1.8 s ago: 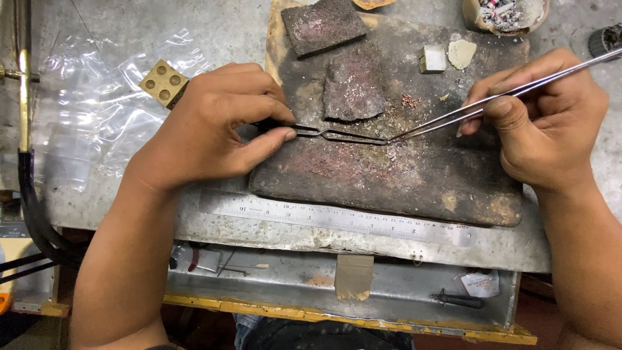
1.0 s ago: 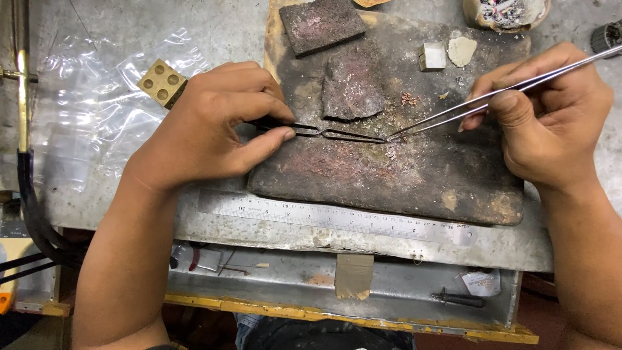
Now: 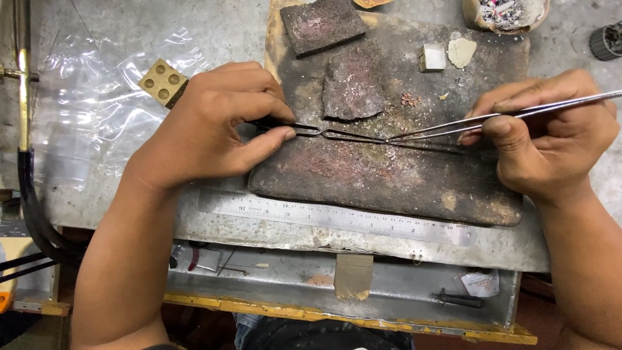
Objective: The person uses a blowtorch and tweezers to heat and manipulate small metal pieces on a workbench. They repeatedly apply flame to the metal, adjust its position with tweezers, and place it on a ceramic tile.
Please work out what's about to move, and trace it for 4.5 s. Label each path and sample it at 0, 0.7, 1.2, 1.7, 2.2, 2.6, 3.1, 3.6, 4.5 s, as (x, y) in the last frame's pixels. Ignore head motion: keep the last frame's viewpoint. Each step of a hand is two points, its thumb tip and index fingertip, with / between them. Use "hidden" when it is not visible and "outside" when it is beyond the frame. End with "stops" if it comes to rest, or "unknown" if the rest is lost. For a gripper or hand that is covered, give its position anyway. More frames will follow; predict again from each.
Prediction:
long silver tweezers: (510, 116) (518, 115) (521, 109) (520, 109) (573, 85) outside outside (615, 248) hidden
brass blowtorch with black hose: (23, 75) (23, 75) (23, 75) (23, 75) (23, 75) (23, 75) outside outside (97, 102)
red lighter: hidden hidden hidden hidden hidden (577, 154) (572, 146) (614, 216) (470, 158)
left hand: (295, 128)/(287, 127) (293, 127)/(285, 126) (293, 132)/(284, 126) (294, 132)/(285, 125) (276, 98)/(262, 91) (78, 96)/(13, 103) outside outside (50, 67)/(82, 94)
right hand: (492, 120)/(517, 99) (500, 115)/(523, 102) (499, 110)/(519, 98) (495, 111)/(518, 100) (564, 72)/(575, 68) outside (562, 143)/(554, 118) (594, 188)/(606, 139) (484, 148)/(480, 97)

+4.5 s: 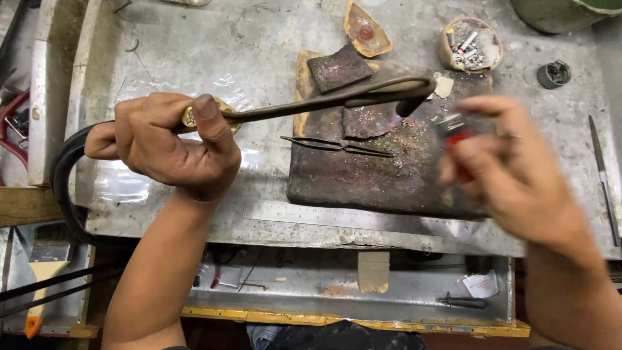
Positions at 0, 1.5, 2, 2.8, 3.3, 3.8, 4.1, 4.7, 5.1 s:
long silver tweezers: hidden hidden (458, 98) (458, 102) (488, 86) (479, 101) stops
brass blowtorch with black hose: (228, 118) (166, 65) (179, 64) (178, 64) (196, 76) (264, 117) (265, 117) (269, 112) (270, 109)
red lighter: (459, 148) (496, 118) hidden hidden hidden hidden hidden hidden hidden
left hand: (197, 97)/(196, 116) (135, 61)/(142, 90) (144, 60)/(149, 78) (143, 61)/(152, 83) (163, 68)/(168, 90) (234, 106)/(225, 117) (235, 106)/(228, 118) (241, 100)/(229, 113) (244, 98)/(231, 112)

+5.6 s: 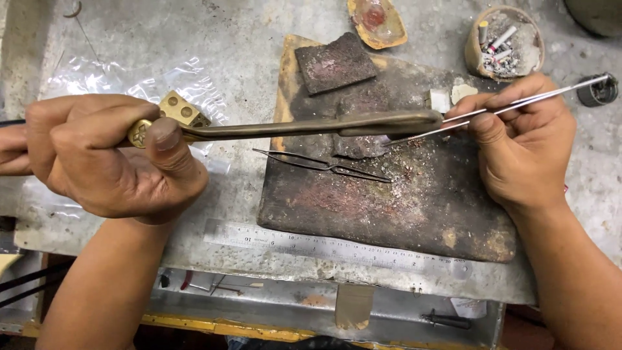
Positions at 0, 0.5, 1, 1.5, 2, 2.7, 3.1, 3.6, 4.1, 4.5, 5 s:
brass blowtorch with black hose: (191, 133) (205, 132) (201, 123) (205, 127) (205, 127) (201, 124) (201, 126) (201, 124) (188, 132) stops
left hand: (163, 121)/(148, 116) (183, 123)/(168, 103) (175, 107)/(166, 103) (184, 115)/(169, 104) (182, 114)/(167, 104) (180, 112)/(163, 101) (175, 115)/(161, 103) (172, 111)/(162, 103) (159, 120)/(140, 108) (162, 124)/(146, 108) (167, 127)/(154, 108)
right hand: (479, 117)/(495, 106) (479, 118)/(496, 106) (478, 112)/(493, 105) (484, 110)/(498, 102) (483, 122)/(505, 108) (487, 115)/(509, 105) (484, 113)/(509, 104) (481, 114)/(506, 104) (479, 123)/(502, 107) (475, 124)/(495, 109) (472, 125)/(494, 110)

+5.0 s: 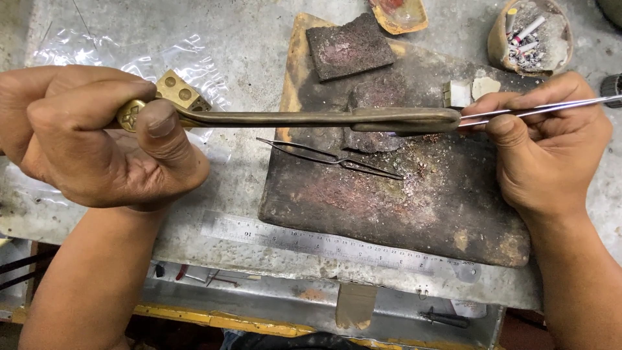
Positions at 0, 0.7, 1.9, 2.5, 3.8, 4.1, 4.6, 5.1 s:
long silver tweezers: (520, 113) (521, 115) (524, 136) stops
brass blowtorch with black hose: (187, 119) (188, 119) (206, 154) (219, 162) (217, 159) (214, 158) (212, 163) (214, 164)
left hand: (162, 110)/(149, 88) (164, 106)/(159, 95) (191, 144)/(174, 117) (199, 161)/(181, 125) (194, 150)/(173, 125) stops
right hand: (497, 121)/(521, 105) (500, 122)/(530, 107) (518, 146)/(539, 127) (513, 141)/(535, 124) (511, 145)/(534, 125) (508, 148)/(531, 126) stops

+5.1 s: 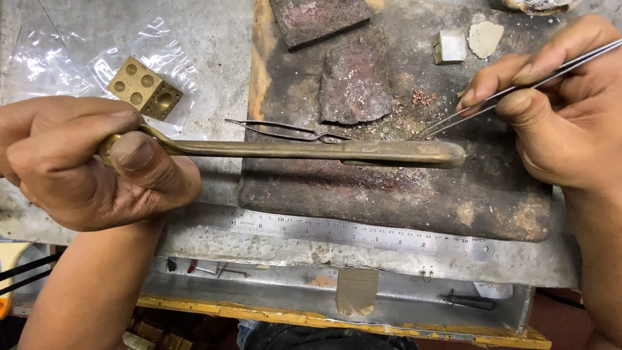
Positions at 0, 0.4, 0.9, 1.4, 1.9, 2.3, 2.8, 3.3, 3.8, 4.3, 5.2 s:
long silver tweezers: (527, 86) (528, 85) (528, 85) (529, 85) (528, 85) (529, 84) (529, 84) (529, 86) (528, 85) (542, 77) (536, 55)
brass blowtorch with black hose: (171, 147) (173, 145) (172, 145) (171, 144) (167, 134) (170, 141) (174, 143) (171, 143) (172, 142) (171, 136) outside
left hand: (135, 132)/(126, 109) (134, 136)/(127, 107) (136, 135)/(130, 108) (139, 129)/(132, 108) (130, 118)/(128, 101) (138, 127)/(132, 104) (141, 128)/(134, 107) (141, 124)/(136, 105) (140, 130)/(130, 108) (139, 127)/(124, 105) outside
right hand: (511, 97)/(539, 71) (512, 97)/(539, 70) (511, 97)/(538, 72) (510, 97)/(539, 71) (510, 98)/(538, 71) (510, 96)/(538, 70) (511, 97)/(538, 70) (511, 99)/(538, 71) (510, 97)/(538, 70) (515, 92)/(544, 67) (530, 51)/(554, 43)

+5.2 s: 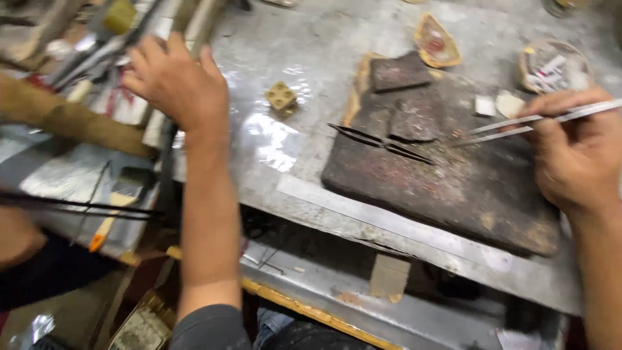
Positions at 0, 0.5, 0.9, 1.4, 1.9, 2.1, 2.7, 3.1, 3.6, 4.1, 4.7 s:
long silver tweezers: (544, 119) (549, 127) (545, 129) (533, 133) (535, 133) (537, 133) (541, 127) (564, 111) hidden hidden (564, 270)
brass blowtorch with black hose: (192, 58) (221, 75) (221, 75) (221, 75) (221, 75) (221, 75) (221, 75) (221, 75) (191, 83) (224, 96) (315, 131)
red lighter: hidden hidden hidden hidden hidden hidden hidden hidden (600, 192) (605, 197) (520, 259)
left hand: (208, 52)/(185, 45) (370, 144)/(362, 126) (367, 137)/(365, 126) (368, 128)/(367, 125) (365, 126)/(365, 125) (367, 126)/(366, 123) (372, 127)/(369, 124) unknown
right hand: (539, 115)/(557, 112) (521, 133)/(540, 124) (525, 135)/(543, 124) (548, 132)/(553, 119) (548, 131)/(552, 120) (549, 131)/(553, 119) (550, 125)/(555, 116) outside/(584, 110) (600, 134)/(604, 139) (618, 208)/(599, 196) (509, 257)/(520, 216)

